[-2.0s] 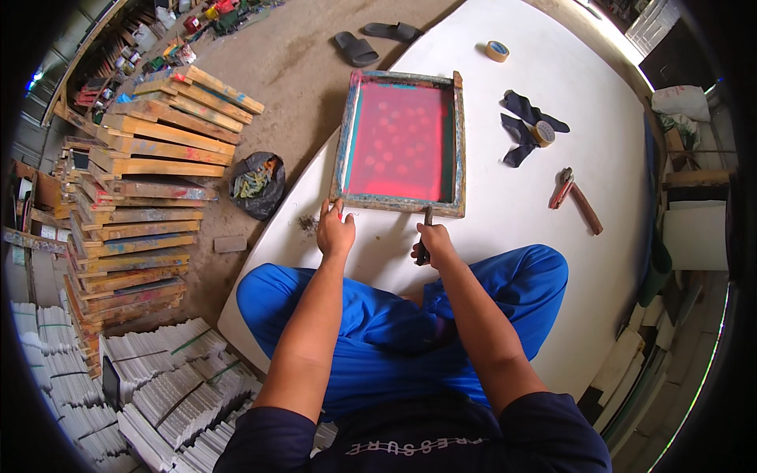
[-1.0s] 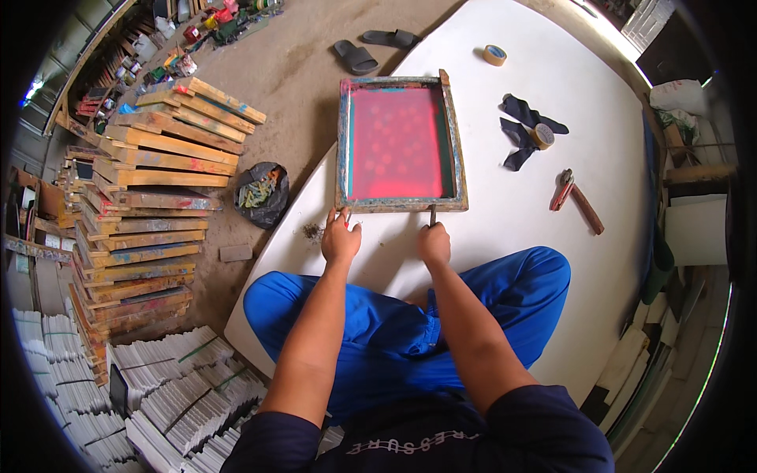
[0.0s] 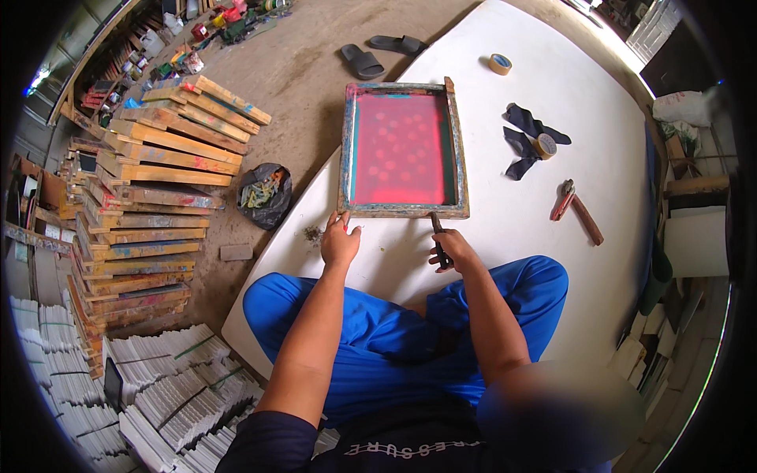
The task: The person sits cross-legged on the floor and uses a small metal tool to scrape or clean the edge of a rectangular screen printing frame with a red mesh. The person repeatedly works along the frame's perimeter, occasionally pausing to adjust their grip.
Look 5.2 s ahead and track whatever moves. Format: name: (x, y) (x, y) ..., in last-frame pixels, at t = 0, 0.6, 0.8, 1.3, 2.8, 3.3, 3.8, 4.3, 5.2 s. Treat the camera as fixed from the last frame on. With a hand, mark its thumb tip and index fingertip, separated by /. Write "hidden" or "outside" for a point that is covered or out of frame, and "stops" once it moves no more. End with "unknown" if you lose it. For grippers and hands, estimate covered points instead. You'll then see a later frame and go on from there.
dark metal pliers: (439, 239) (443, 237) (442, 237) (446, 237) (411, 241) (399, 253) (429, 239) (441, 233) (443, 229)
small thin screwdriver: hidden hidden hidden hidden (357, 229) (365, 235) (301, 237) (320, 233) (358, 227)
right hand: (434, 236)/(432, 239) (438, 235)/(436, 238) (438, 234)/(437, 238) (439, 233)/(437, 235) (409, 248)/(416, 247) (397, 267)/(397, 260) (421, 241)/(423, 244) (433, 231)/(436, 239) (440, 231)/(444, 237)

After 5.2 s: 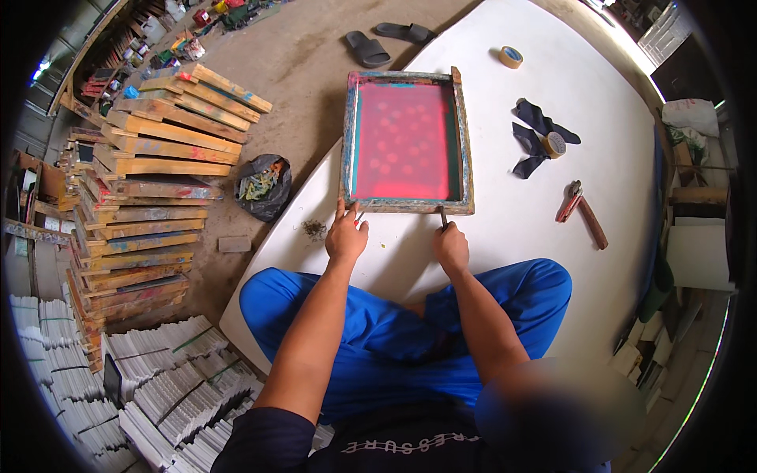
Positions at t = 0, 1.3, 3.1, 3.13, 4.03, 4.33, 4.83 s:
dark metal pliers: (446, 226) (391, 259) (432, 237) (432, 238) (405, 253) (397, 253) (402, 246)
small thin screwdriver: (358, 221) (358, 225) (373, 228) (373, 229) (386, 226) (370, 222) (306, 221)
left hand: (366, 224)/(356, 204) (374, 225)/(371, 231) (374, 233)/(368, 212) (374, 233)/(368, 212) (390, 228)/(386, 221) (380, 224)/(377, 225) (320, 224)/(317, 231)
right hand: (442, 228)/(447, 234) (381, 262)/(382, 265) (424, 235)/(424, 245) (425, 235)/(425, 245) (397, 255)/(399, 258) (391, 256)/(383, 253) (395, 243)/(394, 246)

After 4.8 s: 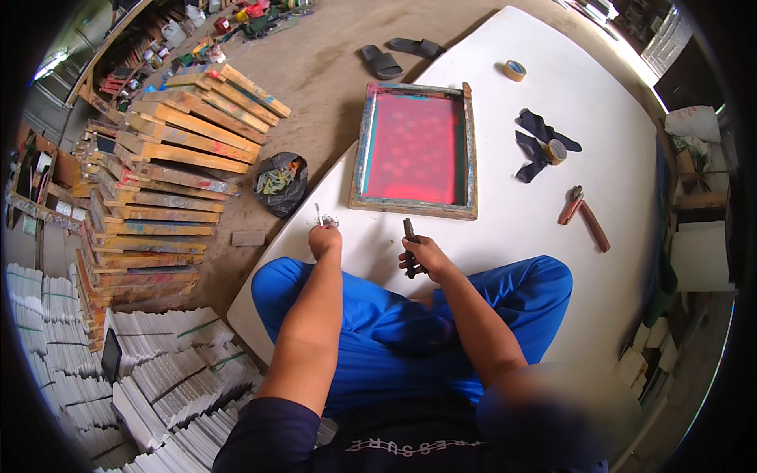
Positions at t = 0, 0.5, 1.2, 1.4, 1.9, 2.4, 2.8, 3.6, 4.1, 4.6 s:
dark metal pliers: (410, 244) (441, 234) (446, 236) (448, 236) (443, 226) (447, 244) (449, 247) (441, 239) (409, 239) (362, 258)
small thin screwdriver: (319, 219) (347, 220) (391, 222) (393, 222) (392, 222) (402, 227) (408, 232) (405, 232) (381, 249) (326, 251)
left hand: (333, 222)/(329, 229) (362, 216)/(354, 203) (387, 229)/(386, 211) (387, 228)/(387, 210) (388, 231)/(387, 209) (394, 232)/(395, 210) (402, 238)/(405, 214) (403, 236)/(406, 212) (397, 216)/(401, 219) (340, 230)/(346, 234)
right hand: (404, 240)/(403, 244) (432, 228)/(433, 238) (437, 228)/(440, 239) (441, 230)/(443, 241) (440, 230)/(444, 235) (438, 243)/(439, 249) (439, 243)/(442, 252) (437, 242)/(442, 248) (401, 245)/(408, 245) (355, 268)/(357, 268)

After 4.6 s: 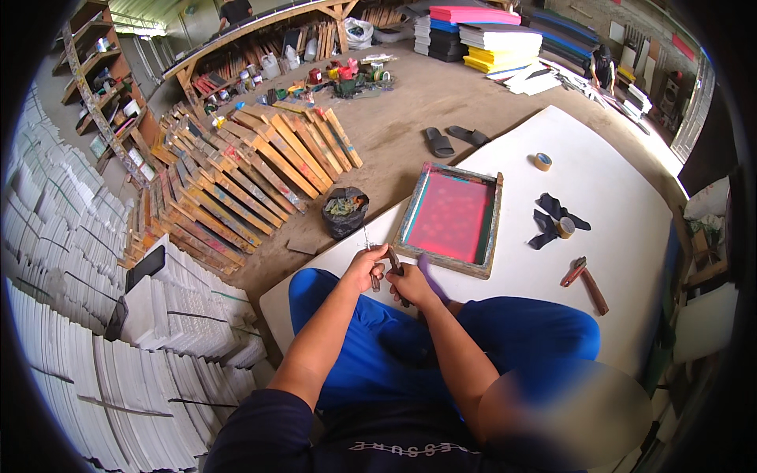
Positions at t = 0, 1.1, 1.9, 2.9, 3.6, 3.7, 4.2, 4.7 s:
dark metal pliers: (396, 270) (408, 263) (463, 292) (469, 297) (472, 291) stops
small thin screwdriver: (370, 258) (362, 253) (406, 264) (405, 281) (409, 284) stops
left hand: (386, 244)/(389, 249) (364, 257)/(359, 260) (403, 268)/(405, 253) (402, 284)/(403, 268) (407, 286)/(407, 274) stops
right hand: (389, 275)/(390, 277) (399, 266)/(404, 270) (457, 288)/(456, 293) (465, 291)/(463, 299) (467, 285)/(467, 292) (468, 284)/(468, 292) (466, 289)/(472, 297) (464, 290)/(469, 295)

